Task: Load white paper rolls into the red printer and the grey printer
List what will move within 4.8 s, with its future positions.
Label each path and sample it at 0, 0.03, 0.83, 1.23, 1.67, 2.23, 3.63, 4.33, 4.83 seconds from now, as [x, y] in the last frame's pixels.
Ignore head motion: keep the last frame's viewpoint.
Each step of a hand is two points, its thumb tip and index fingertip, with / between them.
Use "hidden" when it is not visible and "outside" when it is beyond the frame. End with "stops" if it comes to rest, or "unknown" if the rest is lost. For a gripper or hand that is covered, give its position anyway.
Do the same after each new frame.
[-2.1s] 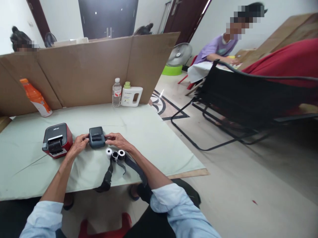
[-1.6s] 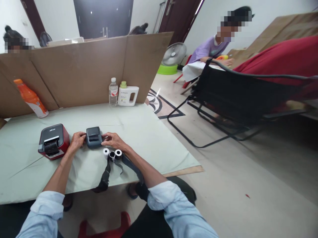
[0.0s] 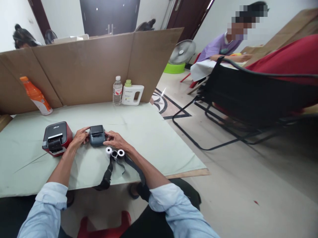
grey portable printer: [97, 136] [97, 136] [97, 135] [97, 134] [97, 134] [98, 135] [104, 131] stops
small white roll with short dark tail: hidden hidden hidden [96, 130] [96, 130] [97, 129] [125, 131] [126, 140] [128, 143]
left hand: [90, 134]/[90, 126] [89, 134]/[90, 126] [92, 121]/[92, 125] [91, 120]/[89, 126] [94, 133]/[93, 127] [92, 131]/[96, 131] [120, 134]/[120, 132] [123, 142]/[131, 142] [111, 145]/[114, 142]
right hand: [103, 144]/[101, 134] [103, 144]/[101, 134] [102, 144]/[101, 132] [102, 143]/[101, 133] [102, 143]/[101, 132] [103, 142]/[101, 132] [129, 131]/[127, 132] [136, 131]/[135, 135] [136, 129]/[135, 133]

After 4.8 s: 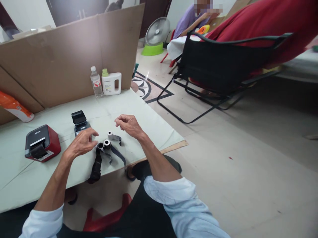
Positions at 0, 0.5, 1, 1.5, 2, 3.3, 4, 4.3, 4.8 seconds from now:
white roll with long black tail: [95, 145] [95, 145] [89, 148] hidden hidden [87, 151] stops
thin roll of blackened paper: [100, 147] [100, 147] [100, 147] [101, 145] [98, 145] [80, 128] [80, 129] [82, 129] [84, 129]
left hand: [95, 141]/[98, 137] [91, 149]/[98, 146] [91, 149]/[97, 141] [98, 150]/[103, 142] [97, 148]/[102, 144] [76, 130]/[79, 125] [75, 131]/[78, 126] [78, 134]/[81, 127] [78, 134]/[83, 126]
right hand: [115, 121]/[116, 125] [115, 121]/[116, 125] [114, 121]/[116, 125] [115, 121]/[116, 124] [115, 122]/[115, 124] [87, 128]/[83, 131] [86, 132]/[83, 134] [83, 122]/[85, 130] [83, 120]/[85, 129]

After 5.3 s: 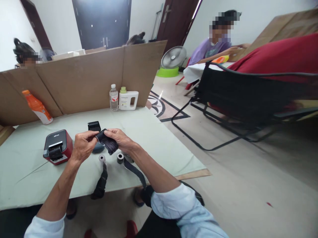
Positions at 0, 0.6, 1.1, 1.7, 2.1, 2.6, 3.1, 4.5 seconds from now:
thin roll of blackened paper: [102, 137] [101, 136] [98, 138] [99, 138] [99, 138] [95, 131] [91, 137] [97, 136]
left hand: [97, 137]/[102, 134] [98, 140]/[101, 134] [97, 142]/[99, 136] [96, 141]/[99, 136] [97, 141]/[103, 135] [94, 134]/[95, 129] [93, 141]/[92, 135] [94, 136]/[98, 133]
right hand: [103, 132]/[102, 137] [103, 135]/[100, 134] [102, 142]/[97, 135] [99, 140]/[97, 136] [97, 143]/[96, 140] [98, 143]/[95, 137] [96, 149]/[95, 146] [96, 150]/[94, 146]

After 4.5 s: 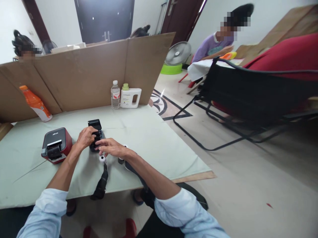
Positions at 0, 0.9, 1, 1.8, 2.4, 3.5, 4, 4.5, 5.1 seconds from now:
right hand: [96, 149]/[94, 146] [97, 147]/[95, 145] [97, 147]/[95, 144] [101, 145]/[95, 141] [100, 146]/[96, 144] [104, 144]/[101, 136] [104, 150]/[100, 138] stops

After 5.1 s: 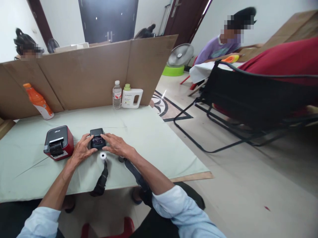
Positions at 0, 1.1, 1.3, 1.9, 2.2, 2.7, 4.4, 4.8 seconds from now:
grey portable printer: [97, 139] [97, 139] [97, 139] [98, 138] [102, 137] [119, 131] stops
left hand: [95, 149]/[94, 136] [95, 150]/[92, 133] [96, 150]/[93, 128] [95, 149]/[94, 127] [100, 147]/[99, 126] [118, 142]/[115, 121] [62, 155]/[55, 145] [62, 155]/[56, 146]
right hand: [104, 148]/[99, 136] [111, 136]/[108, 128] [113, 135]/[111, 129] [110, 144]/[106, 135] [113, 139]/[109, 131] [129, 128]/[125, 123] [94, 139]/[91, 132] [66, 155]/[62, 145]

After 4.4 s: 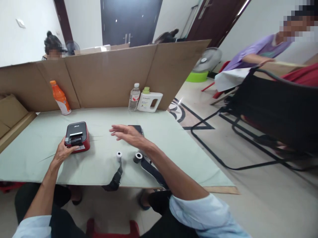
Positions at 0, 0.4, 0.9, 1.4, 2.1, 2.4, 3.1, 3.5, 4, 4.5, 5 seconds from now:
red and black printer: [77, 137] [77, 136] [99, 131] [112, 133] stops
left hand: [80, 146]/[74, 136] [81, 146]/[74, 137] [103, 142]/[96, 129] unknown
right hand: [114, 134]/[110, 128] [84, 147]/[81, 137] [109, 142]/[102, 135] [123, 144]/[115, 136] [120, 144]/[117, 134] [119, 143]/[117, 134] [118, 136]/[116, 131] [117, 129]/[115, 131] [120, 140]/[115, 138] [119, 141]/[114, 138] [118, 143]/[113, 139]

